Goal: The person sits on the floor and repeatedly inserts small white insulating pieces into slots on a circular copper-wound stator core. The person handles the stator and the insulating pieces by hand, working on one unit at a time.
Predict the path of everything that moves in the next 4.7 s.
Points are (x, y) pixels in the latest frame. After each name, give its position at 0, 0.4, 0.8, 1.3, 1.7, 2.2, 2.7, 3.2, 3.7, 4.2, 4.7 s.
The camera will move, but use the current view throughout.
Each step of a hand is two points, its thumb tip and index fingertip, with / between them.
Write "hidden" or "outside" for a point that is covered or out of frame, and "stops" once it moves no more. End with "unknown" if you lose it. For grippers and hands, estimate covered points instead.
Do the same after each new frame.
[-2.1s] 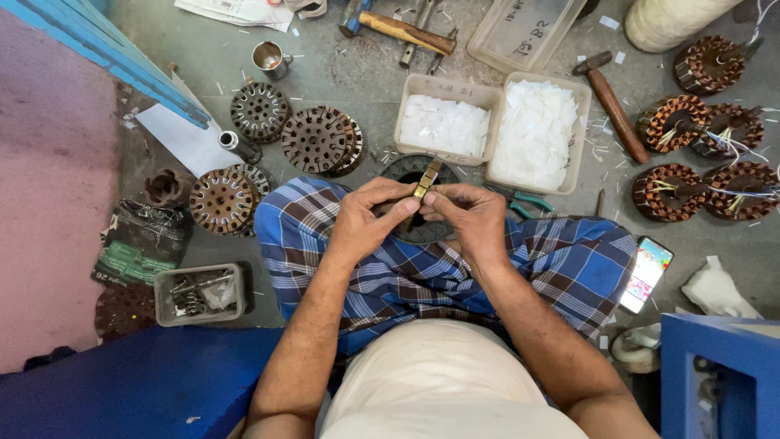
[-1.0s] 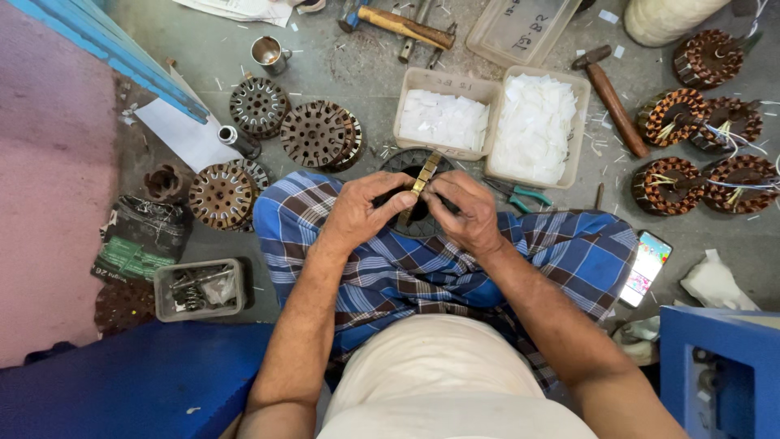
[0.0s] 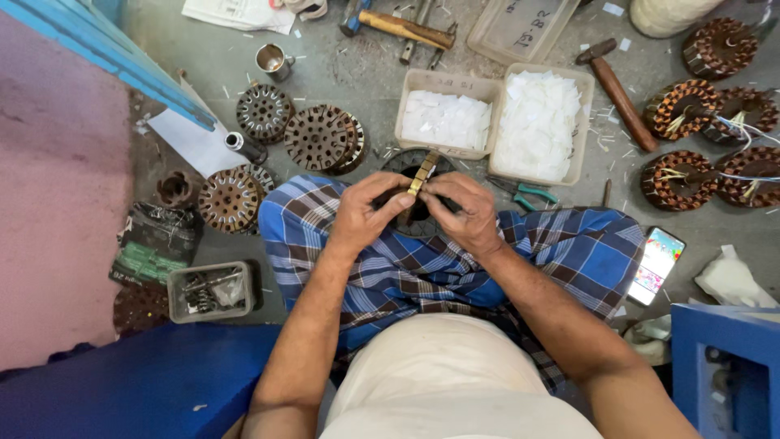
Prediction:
slotted metal stator core: (420, 179) (420, 187) (424, 189) (421, 189) (421, 191) (433, 191) (435, 189) (424, 183) (424, 188) (427, 184) (426, 180)
left hand: (410, 200)/(408, 182) (420, 225)/(409, 190) (437, 213)/(420, 179) (430, 204)/(421, 180) (431, 209)/(418, 180) (435, 226)/(425, 189) (435, 224)/(424, 187) (422, 209)/(411, 195) (423, 214)/(410, 196) (424, 218)/(407, 194) (417, 208)/(405, 188)
right hand: (424, 197)/(426, 187) (515, 158)/(518, 145) (479, 171)/(488, 145) (433, 191)/(438, 153) (431, 195)/(436, 156) (437, 207)/(446, 191) (436, 205)/(443, 192) (533, 147)/(548, 124) (530, 163)/(537, 153) (537, 165)/(540, 156) (532, 155)/(536, 149)

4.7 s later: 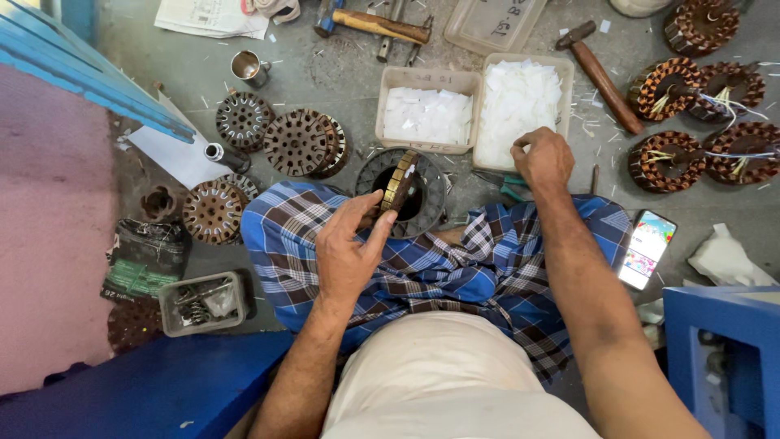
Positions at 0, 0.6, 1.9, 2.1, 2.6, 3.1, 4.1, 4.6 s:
small white insulating piece: hidden (458, 211) (406, 191) (405, 189) hidden hidden hidden hidden
left hand: (392, 213)/(378, 193) (449, 228)/(447, 213) (400, 211)/(392, 188) (396, 212)/(389, 188) (394, 211)/(389, 187) (396, 211)/(392, 190) (395, 214)/(392, 185) (395, 218)/(391, 185)
right hand: (515, 149)/(519, 143) (466, 217)/(462, 210) (414, 197)/(411, 187) (413, 196)/(412, 186) (410, 199)/(410, 185) (408, 187)/(413, 184) (408, 195)/(410, 188) (409, 198)/(410, 191)

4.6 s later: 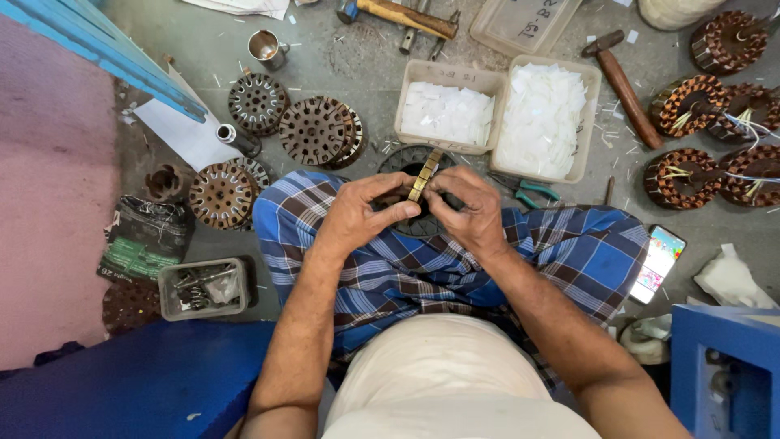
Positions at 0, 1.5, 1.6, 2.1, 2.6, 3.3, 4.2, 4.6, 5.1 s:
small white insulating piece: hidden hidden hidden (464, 215) (440, 242) (422, 188) hidden hidden (426, 185)
left hand: (416, 212)/(413, 178) (419, 220)/(404, 191) (416, 215)/(399, 189) (455, 226)/(452, 216) (433, 243)/(432, 241) (415, 199)/(410, 175) (416, 197)/(412, 173) (416, 196)/(413, 172) (416, 199)/(415, 179)
right hand: (431, 193)/(432, 186) (533, 146)/(544, 144) (539, 139)/(546, 143) (471, 218)/(470, 207) (447, 252)/(444, 236) (431, 194)/(430, 184) (431, 191)/(429, 180) (427, 181)/(428, 178) (433, 192)/(434, 186)

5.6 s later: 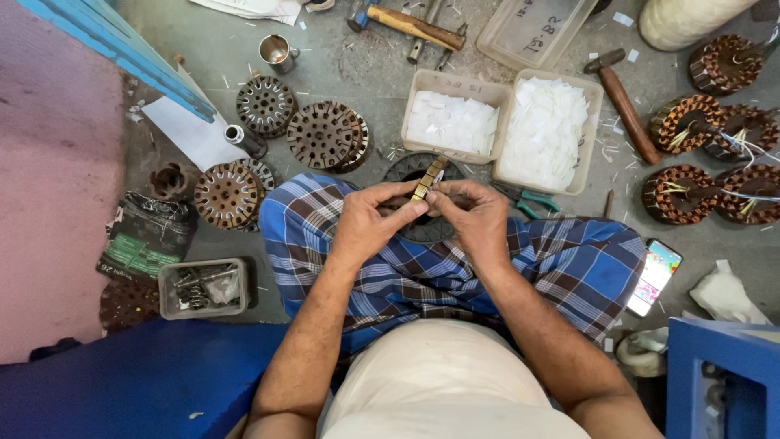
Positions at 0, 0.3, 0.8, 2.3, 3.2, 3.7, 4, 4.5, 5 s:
left hand: (422, 207)/(418, 185) (422, 210)/(416, 185) (422, 215)/(416, 189) (426, 230)/(411, 192) (419, 216)/(411, 202) (428, 224)/(411, 200) (416, 218)/(402, 199) (424, 218)/(413, 208) (440, 235)/(429, 232)
right hand: (433, 195)/(435, 187) (432, 197)/(435, 189) (430, 203)/(434, 194) (451, 193)/(450, 182) (533, 170)/(536, 161) (537, 164)/(540, 156) (550, 152)/(556, 143) (538, 164)/(545, 154) (476, 228)/(476, 223)

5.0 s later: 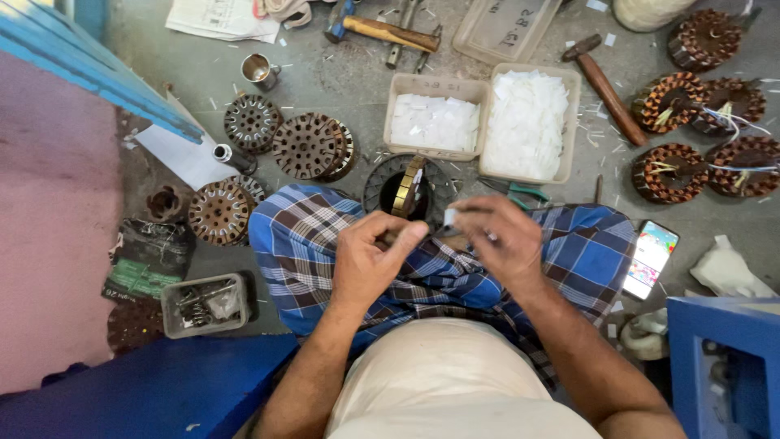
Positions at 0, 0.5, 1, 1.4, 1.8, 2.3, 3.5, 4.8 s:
small white insulating piece: (450, 217) (434, 229) (436, 241) (433, 229) (411, 189) hidden (409, 189) hidden
left hand: (421, 231)/(412, 228) (427, 235)/(426, 221) (431, 241)/(433, 236) (420, 231)/(415, 227) (405, 212)/(396, 188) (401, 213)/(394, 188) (395, 203)/(396, 184) (398, 210)/(395, 188)
right hand: (457, 222)/(456, 216) (451, 239)/(452, 223) (442, 239)/(445, 232) (439, 238)/(439, 219) (419, 197)/(418, 186) (413, 199)/(412, 190) (417, 195)/(417, 188) (411, 201)/(411, 192)

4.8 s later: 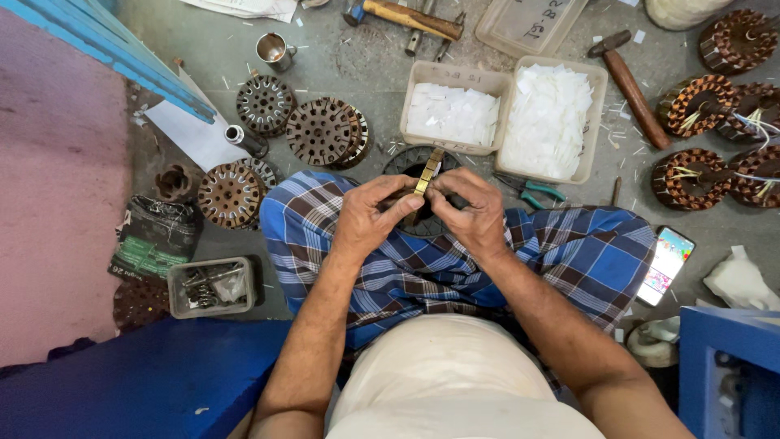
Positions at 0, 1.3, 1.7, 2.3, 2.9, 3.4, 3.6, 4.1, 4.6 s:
small white insulating piece: hidden hidden hidden hidden hidden (453, 232) (454, 235) (447, 246) (433, 190)
left hand: (419, 204)/(416, 182) (420, 206)/(415, 187) (427, 221)/(411, 197) (426, 209)/(410, 192) (422, 211)/(415, 206) (445, 236)/(445, 230) (451, 240)/(450, 233) (440, 240)/(439, 240) (427, 216)/(416, 184)
right hand: (432, 195)/(432, 186) (433, 202)/(439, 200) (515, 159)/(517, 152) (539, 149)/(547, 139) (543, 152)/(545, 150) (463, 242)/(464, 225) (463, 241)/(465, 232) (453, 259)/(452, 238) (442, 198)/(441, 188)

